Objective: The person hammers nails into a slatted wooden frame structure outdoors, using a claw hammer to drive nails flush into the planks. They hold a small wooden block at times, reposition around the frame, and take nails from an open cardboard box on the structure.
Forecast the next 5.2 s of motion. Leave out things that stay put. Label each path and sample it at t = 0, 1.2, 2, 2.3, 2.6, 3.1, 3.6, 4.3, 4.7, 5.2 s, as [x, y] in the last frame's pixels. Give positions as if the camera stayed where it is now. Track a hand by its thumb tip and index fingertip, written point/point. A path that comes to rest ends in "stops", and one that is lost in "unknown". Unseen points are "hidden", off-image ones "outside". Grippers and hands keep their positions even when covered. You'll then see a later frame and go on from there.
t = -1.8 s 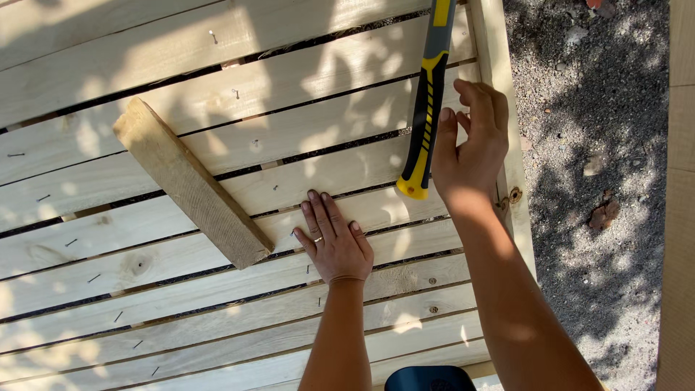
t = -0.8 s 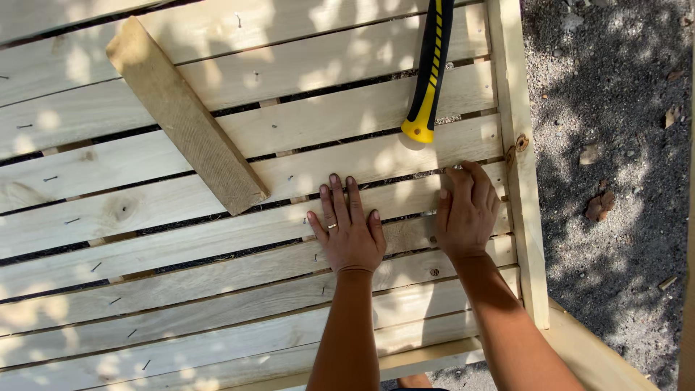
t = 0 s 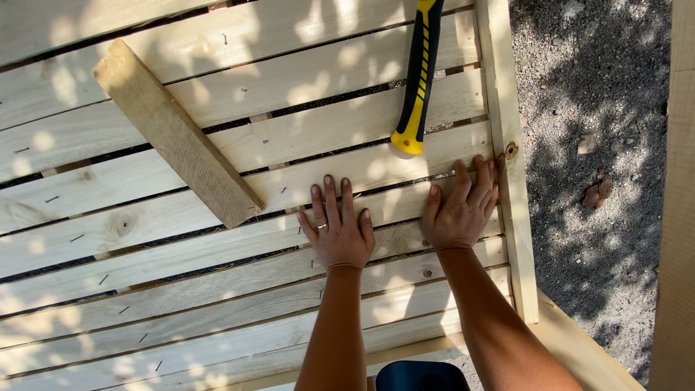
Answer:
left hand: [363, 210]/[346, 182] [364, 256]/[344, 227] [369, 255]/[360, 231] [371, 254]/[362, 231] [373, 253]/[363, 229] [369, 253]/[356, 228] [381, 255]/[365, 230] [375, 264]/[361, 238] [376, 257]/[361, 232] [373, 248]/[361, 220]
right hand: [434, 186]/[460, 163] [414, 189]/[437, 167] [438, 231]/[461, 213] [404, 187]/[424, 160] [396, 186]/[415, 159] [395, 185]/[412, 158] [416, 224]/[432, 208] [424, 181]/[449, 162] [422, 174]/[449, 155] [397, 254]/[425, 229]

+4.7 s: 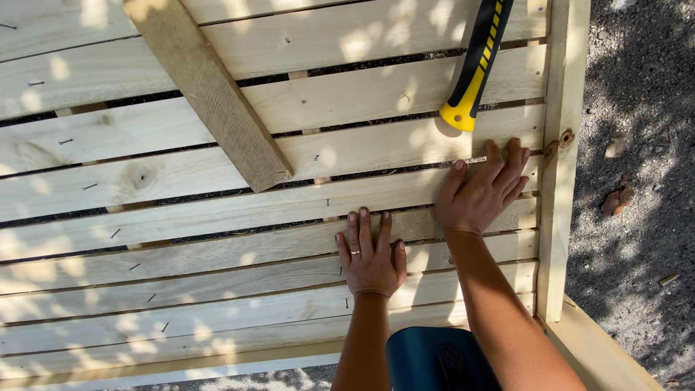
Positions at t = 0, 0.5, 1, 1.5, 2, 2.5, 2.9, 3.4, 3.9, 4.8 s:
yellow and black claw hammer: [482, 49] [482, 49] [482, 49] [482, 49] [482, 49] [482, 49] [482, 49] [482, 49] [482, 49] outside
left hand: [399, 242]/[386, 215] [398, 233]/[388, 203] [368, 263]/[371, 240] [311, 251]/[290, 223] [313, 255]/[295, 227] [316, 256]/[297, 228] [315, 258]/[296, 231] [312, 258]/[294, 231] [271, 197]/[234, 184] [267, 183]/[226, 167]
right hand: [461, 160]/[493, 142] [424, 242]/[456, 218] [426, 240]/[457, 215] [433, 242]/[462, 219] [390, 212]/[414, 188] [379, 201]/[407, 175] [376, 203]/[404, 177] [374, 201]/[401, 174] [371, 201]/[397, 176] [479, 56]/[494, 43]

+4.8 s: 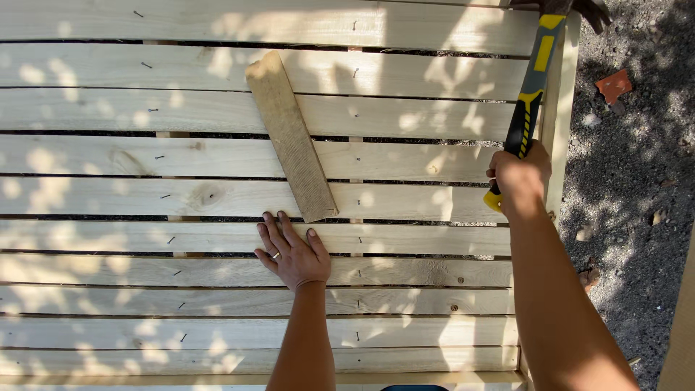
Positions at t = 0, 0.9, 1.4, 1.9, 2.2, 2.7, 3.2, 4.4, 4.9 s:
yellow and black claw hammer: [530, 100] [408, 279] [237, 357] outside outside outside outside outside outside
small wooden block: [291, 137] [318, 231] [173, 322] outside outside outside outside outside outside
left hand: [309, 224]/[277, 206] [332, 295]/[291, 260] unknown
right hand: [489, 157]/[500, 150] [397, 307]/[406, 291] unknown

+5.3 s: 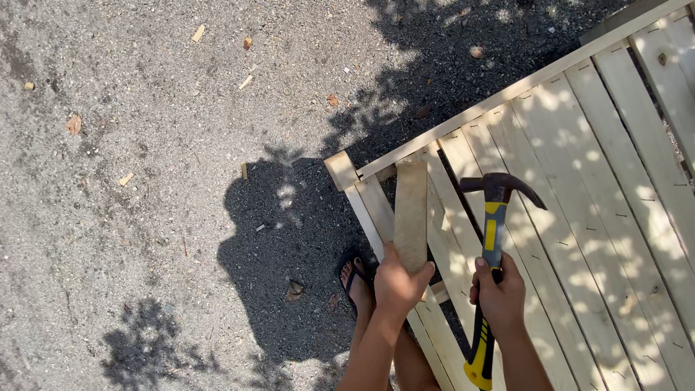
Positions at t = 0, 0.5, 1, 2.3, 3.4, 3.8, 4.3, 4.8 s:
yellow and black claw hammer: [491, 264] [476, 269] [442, 254] [425, 238] [428, 234] [422, 231] [418, 231] [426, 236]
small wooden block: [410, 220] [467, 191] stops
left hand: [428, 267]/[400, 249] [403, 250]/[406, 225] [397, 263]/[407, 234] [394, 263]/[408, 233] [396, 260]/[411, 228] [397, 257]/[407, 229] [395, 252]/[405, 228] [383, 237]/[383, 213]
right hand: [478, 259]/[479, 259] [463, 271]/[469, 269] [428, 248]/[431, 254] [412, 244]/[420, 246] [412, 240]/[421, 242] [410, 237]/[418, 231] [406, 233]/[415, 228] [415, 241]/[424, 247]

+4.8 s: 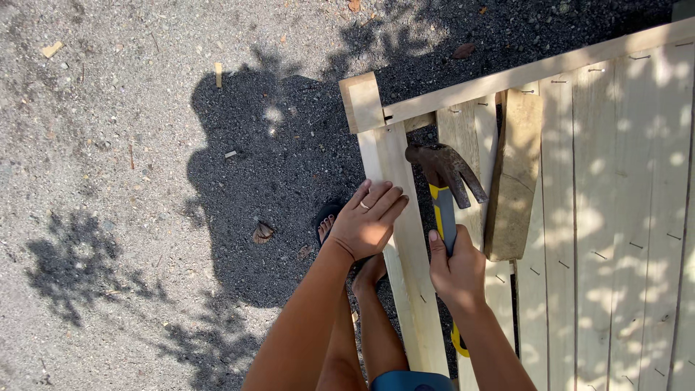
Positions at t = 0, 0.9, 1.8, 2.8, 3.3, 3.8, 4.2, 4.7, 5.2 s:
yellow and black claw hammer: [446, 228] [419, 210] [422, 212] [485, 388] outside [411, 373] [401, 362] [423, 363] outside
left hand: [391, 216]/[400, 187] [355, 158]/[348, 151] [354, 159]/[348, 153] [380, 211]/[365, 188] [394, 292]/[409, 273] [389, 286]/[407, 274] [388, 283]/[411, 269] [392, 279]/[417, 264] [391, 278]/[417, 264]
right hand: [432, 231]/[440, 240] [410, 213]/[420, 220] [410, 213]/[423, 222] [474, 372]/[467, 375] outside [409, 365]/[407, 364] [396, 373]/[405, 366] [409, 369]/[419, 364] [422, 390]/[423, 381]

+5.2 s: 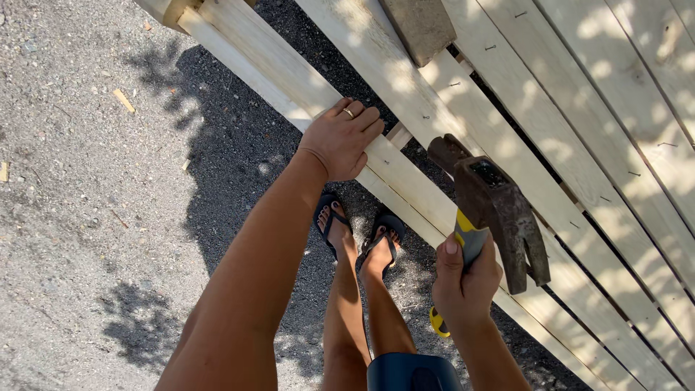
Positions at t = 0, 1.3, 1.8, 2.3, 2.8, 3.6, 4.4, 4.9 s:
yellow and black claw hammer: [472, 239] [426, 221] [397, 211] [392, 232] [464, 371] [483, 343] [465, 324] [484, 334]
left hand: [359, 155]/[377, 123] [359, 155]/[372, 121] [360, 155]/[372, 124] [345, 159]/[361, 133] [411, 261]/[434, 234] [433, 289]/[466, 254] [434, 289]/[468, 249] [439, 291]/[471, 251]
right hand: [438, 235]/[441, 228] [412, 226]/[418, 223] [390, 222]/[403, 227] [385, 241]/[395, 242] [458, 356]/[450, 360] [477, 333]/[473, 332] [455, 330]/[456, 326] [468, 336]/[466, 332]

